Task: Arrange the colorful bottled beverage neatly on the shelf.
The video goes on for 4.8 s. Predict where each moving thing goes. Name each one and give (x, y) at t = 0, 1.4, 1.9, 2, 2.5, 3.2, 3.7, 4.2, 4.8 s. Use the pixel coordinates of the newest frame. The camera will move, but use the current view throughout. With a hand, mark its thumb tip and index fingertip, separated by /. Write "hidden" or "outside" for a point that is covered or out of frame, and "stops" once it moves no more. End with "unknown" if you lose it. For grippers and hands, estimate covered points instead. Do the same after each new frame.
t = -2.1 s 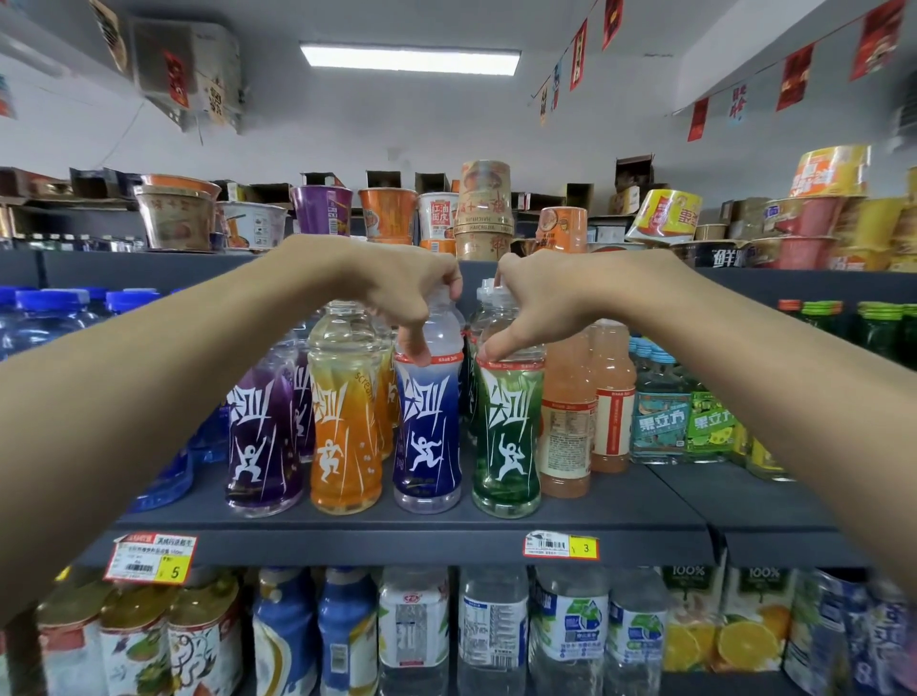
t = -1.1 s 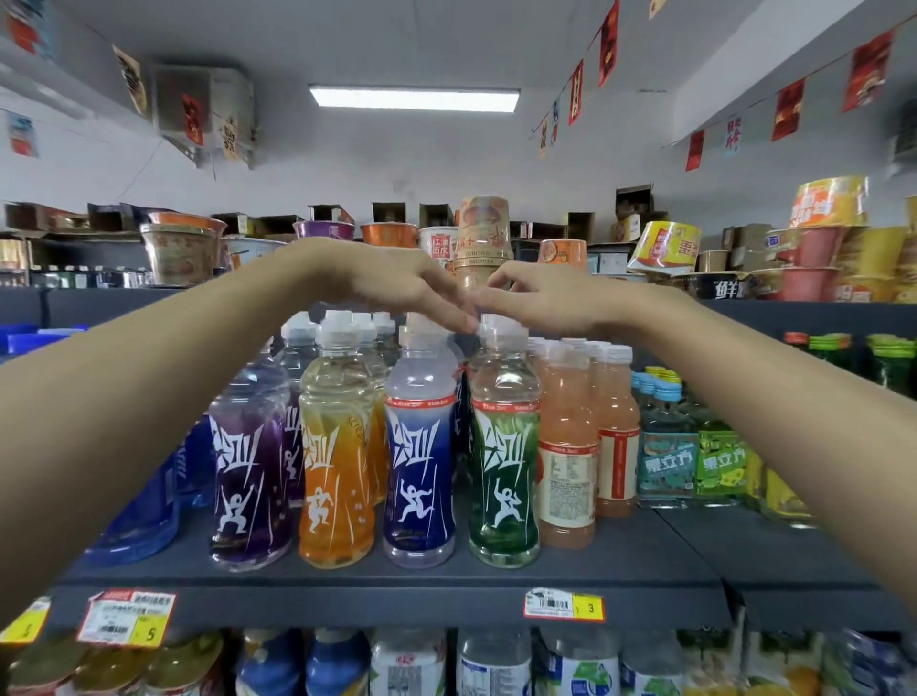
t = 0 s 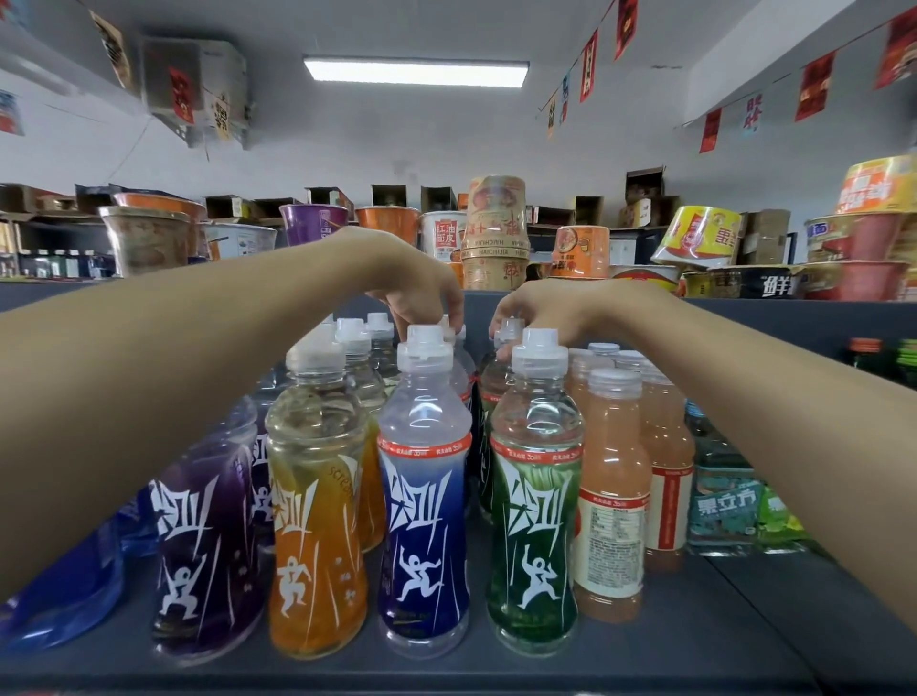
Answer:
blue sports drink bottle: (424, 502) (424, 502) (424, 502) (424, 502) (424, 502) (421, 507) (406, 523) (424, 518) (421, 524)
green sports drink bottle: (536, 499) (536, 499) (536, 499) (536, 499) (536, 499) (533, 505) (567, 515) (540, 506) (530, 509)
blue sports drink bottle: (458, 395) (460, 394) (462, 388) (463, 389) (463, 390) (462, 429) (460, 469) hidden hidden
left hand: (433, 340)/(450, 334) (409, 312)/(458, 336) (442, 346)/(461, 340) (439, 345)/(461, 339) (441, 356)/(462, 342) (467, 427)/(472, 372) (424, 400)/(443, 380) (454, 400)/(466, 375) (447, 469)/(469, 365)
right hand: (495, 357)/(490, 334) (496, 360)/(491, 349) (501, 361)/(486, 335) (501, 361)/(485, 334) (508, 365)/(486, 330) (490, 422)/(501, 359) (527, 401)/(536, 353) (491, 400)/(514, 346) (504, 454)/(510, 334)

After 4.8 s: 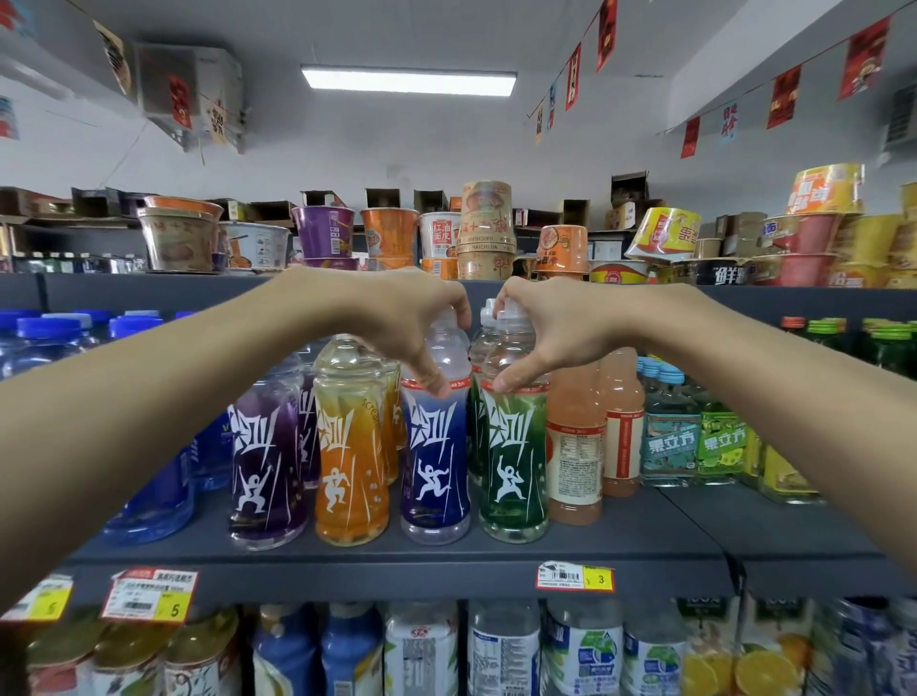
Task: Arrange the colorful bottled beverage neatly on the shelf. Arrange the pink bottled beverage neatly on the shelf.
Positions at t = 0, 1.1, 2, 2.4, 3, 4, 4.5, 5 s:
blue sports drink bottle: (434, 433) (509, 432) stops
green sports drink bottle: (513, 431) (545, 432) stops
pink C100 drink bottle: (575, 438) (575, 438) (613, 441) (696, 441) (714, 439) (710, 431) stops
pink C100 drink bottle: (622, 419) (622, 419) (677, 430) (754, 433) (766, 433) (775, 432) (771, 444) (771, 444)
left hand: (451, 399)/(466, 328) (624, 361)/(610, 284) (654, 352)/(619, 356) (750, 352)/(713, 345) (737, 377)/(737, 327) (721, 407)/(728, 325) (696, 381)/(676, 307) (594, 361)/(570, 339)
right hand: (493, 386)/(497, 306) (643, 344)/(619, 301) (661, 347)/(671, 361) (722, 353)/(761, 347) (752, 361)/(735, 332) (758, 383)/(740, 328) (734, 358)/(724, 296) (620, 348)/(613, 322)

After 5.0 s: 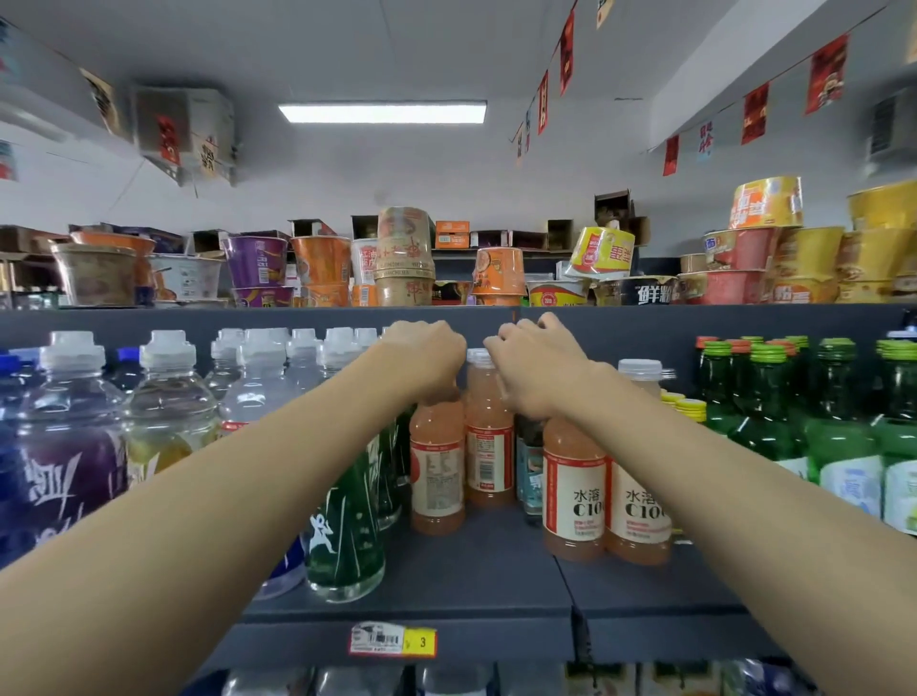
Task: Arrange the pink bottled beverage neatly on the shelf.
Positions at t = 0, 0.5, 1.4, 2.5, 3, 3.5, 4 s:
pink C100 drink bottle: (489, 431) (487, 438) (486, 432) (488, 438) (491, 444) (504, 457) (502, 457)
left hand: (463, 391)/(440, 368) (441, 380)/(449, 360) (455, 401)/(431, 370) (449, 406)/(416, 374) (455, 393)/(421, 378) (453, 403)/(415, 381) (444, 381)/(435, 367)
right hand: (494, 377)/(491, 349) (484, 367)/(477, 357) (490, 368)/(474, 351) (476, 396)/(492, 363) (472, 374)/(495, 381) (479, 384)/(517, 381) (463, 340)/(450, 339)

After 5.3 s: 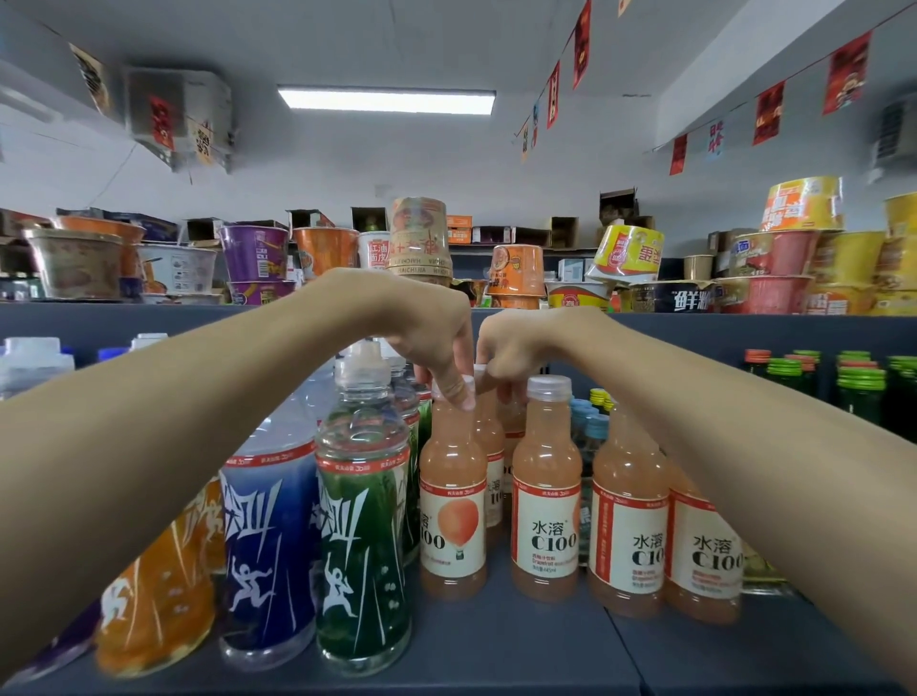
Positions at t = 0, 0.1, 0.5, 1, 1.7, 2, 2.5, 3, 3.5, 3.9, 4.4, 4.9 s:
pink C100 drink bottle: (629, 509) (629, 509) (629, 509) (629, 509) (629, 509) (629, 509) (629, 509) (629, 509) (632, 501) (624, 502) (485, 526) (484, 523)
pink C100 drink bottle: (705, 528) (705, 528) (705, 528) (705, 528) (705, 528) (705, 528) (705, 528) (705, 528) (705, 528) (705, 528) (705, 528) (716, 512)
pink C100 drink bottle: (546, 491) (546, 491) (546, 491) (546, 491) (548, 495) (545, 495) (541, 494) (546, 496) (545, 528) stops
pink C100 drink bottle: (490, 456) (489, 457) (503, 449) (502, 445) (502, 442) (502, 442) (502, 442) (502, 442) (502, 442) hidden hidden hidden
left hand: (478, 407)/(471, 382) (477, 406)/(470, 382) (477, 405)/(470, 381) (478, 405)/(471, 378) (469, 431)/(476, 375) (465, 429)/(470, 370) (471, 427)/(466, 370) (472, 429)/(469, 387) (496, 408)/(498, 357) (540, 408)/(542, 375) (492, 474)/(482, 374) (510, 465)/(514, 365)
right hand: (467, 387)/(492, 393) (465, 385)/(491, 391) (472, 390)/(471, 389) (469, 396)/(464, 387) (502, 421)/(505, 378) (522, 442)/(516, 376) (514, 439)/(519, 386) (517, 442)/(520, 379) (607, 417)/(602, 364) (604, 409)/(600, 378) (466, 424)/(485, 394) (675, 432)/(685, 380)

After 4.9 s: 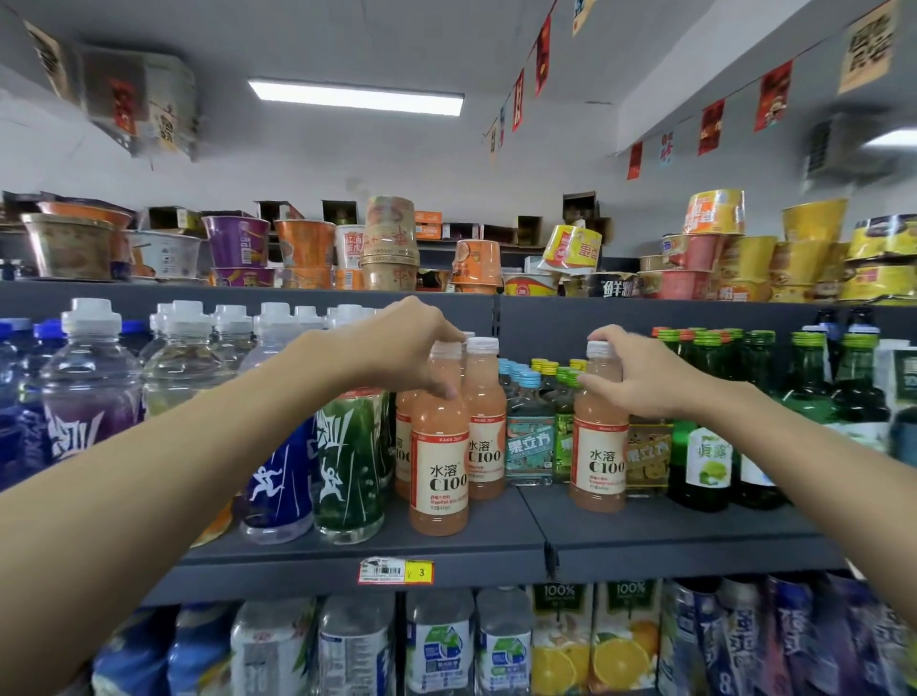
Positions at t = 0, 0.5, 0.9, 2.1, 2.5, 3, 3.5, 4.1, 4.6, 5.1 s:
pink C100 drink bottle: (600, 429) (529, 436) (498, 437) stops
left hand: (456, 396)/(462, 328) (455, 392)/(461, 330) (430, 373)/(445, 339) (441, 484)/(434, 334) (440, 483)/(436, 336) (440, 367)/(438, 348) (442, 358)/(436, 351) (454, 372)/(433, 351) (449, 372)/(433, 351) (449, 413)/(434, 343)
right hand: (579, 378)/(590, 342) (514, 379)/(514, 342) (482, 380)/(484, 337) (467, 448)/(520, 358) (463, 452)/(520, 360) (465, 442)/(521, 358) (470, 444)/(525, 358) (468, 447)/(522, 363) (466, 450)/(521, 366) (469, 462)/(529, 386)

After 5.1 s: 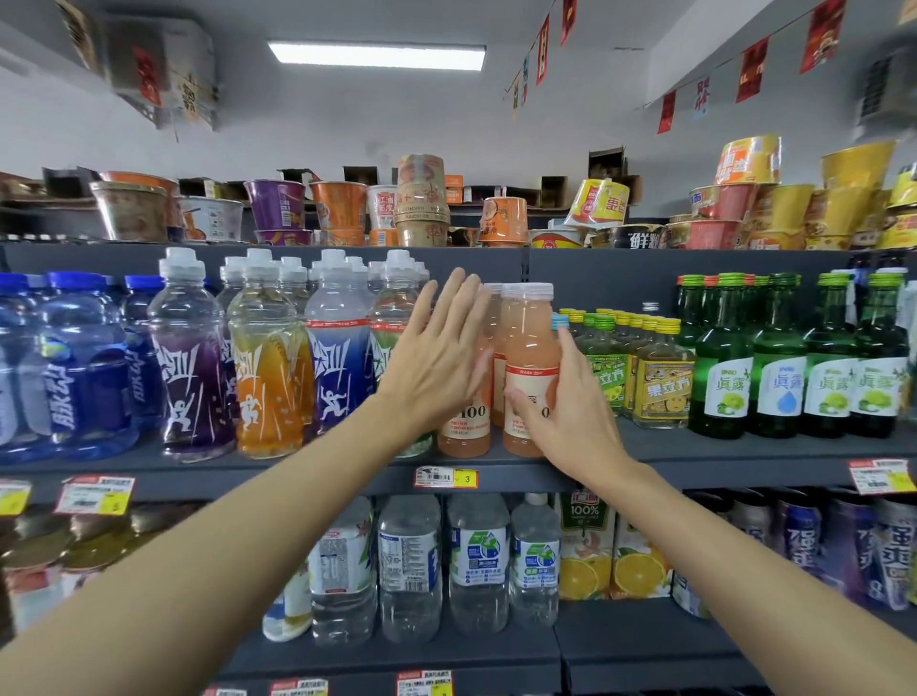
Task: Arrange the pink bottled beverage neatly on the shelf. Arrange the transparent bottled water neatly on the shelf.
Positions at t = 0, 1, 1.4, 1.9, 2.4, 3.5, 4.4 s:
small clear water bottle, blue label: (534, 561) (534, 561) (534, 561) (548, 563) (577, 568) (567, 563) (543, 568)
left hand: (491, 344)/(477, 283) (451, 559)/(433, 528) (508, 596)/(461, 564) (521, 596)/(454, 584) (519, 597)/(453, 586) (520, 617)/(470, 583) (515, 625)/(460, 589)
right hand: (508, 387)/(562, 322) (528, 576)/(543, 534) (521, 583)/(570, 549) (522, 587)/(562, 573) (552, 600)/(589, 580) (547, 618)/(582, 581) (545, 632)/(556, 595)

